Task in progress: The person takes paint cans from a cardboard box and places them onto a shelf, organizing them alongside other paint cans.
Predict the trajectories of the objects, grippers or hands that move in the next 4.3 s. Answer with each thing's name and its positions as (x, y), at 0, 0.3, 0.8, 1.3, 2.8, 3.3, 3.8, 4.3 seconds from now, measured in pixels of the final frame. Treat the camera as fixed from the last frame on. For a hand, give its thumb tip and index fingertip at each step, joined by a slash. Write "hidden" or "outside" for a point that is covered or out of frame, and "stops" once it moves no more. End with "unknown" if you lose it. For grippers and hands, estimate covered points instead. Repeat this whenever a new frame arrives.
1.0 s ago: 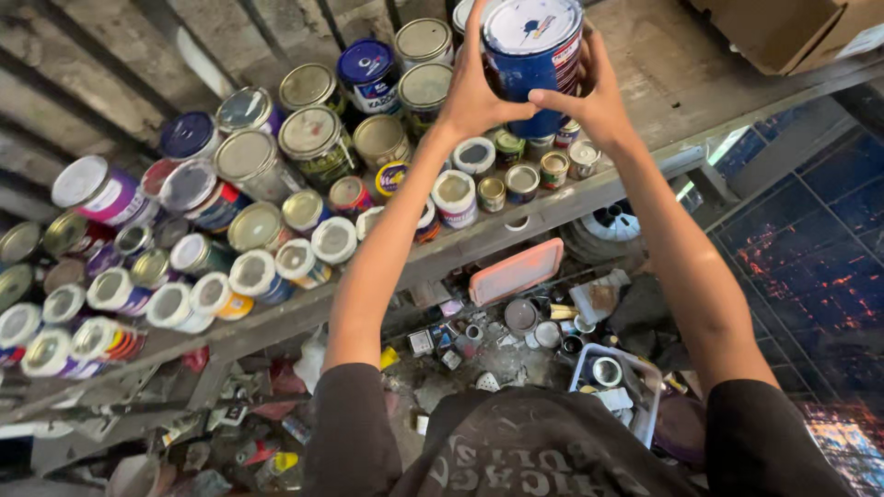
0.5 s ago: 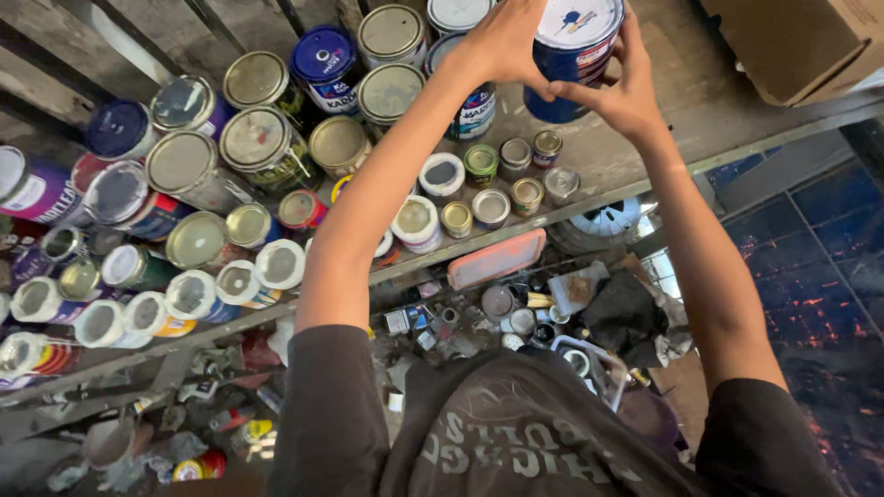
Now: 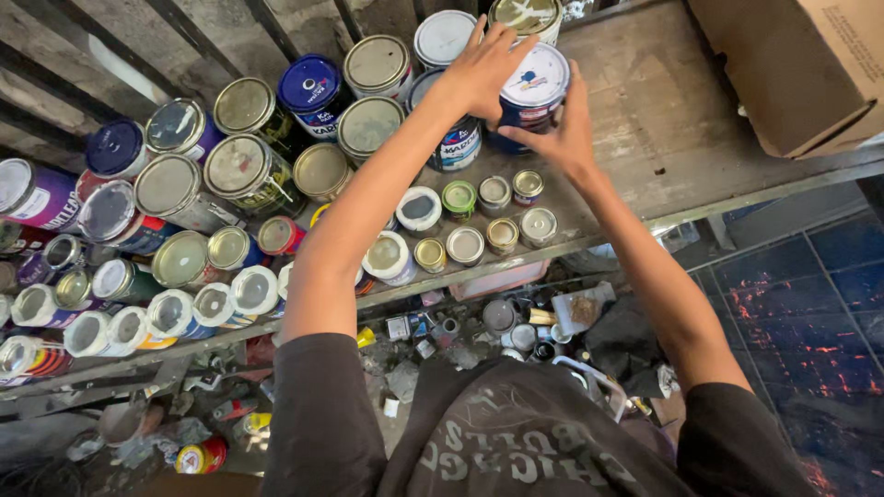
dark blue paint can with white lid: (529, 97) (519, 96) (527, 105) (534, 105) (547, 95) (542, 86) (537, 78) (540, 87)
left hand: (489, 125)/(533, 37) (491, 130)/(528, 47) (507, 131)/(550, 49) (509, 130)/(555, 57) (515, 115)/(562, 34) (525, 112)/(569, 29) (509, 107)/(547, 25) (505, 106)/(558, 31)
right hand: (504, 133)/(571, 58) (514, 143)/(548, 64) (513, 144)/(559, 69) (516, 147)/(549, 73) (535, 147)/(569, 59) (517, 136)/(569, 54) (512, 134)/(566, 48) (510, 137)/(571, 57)

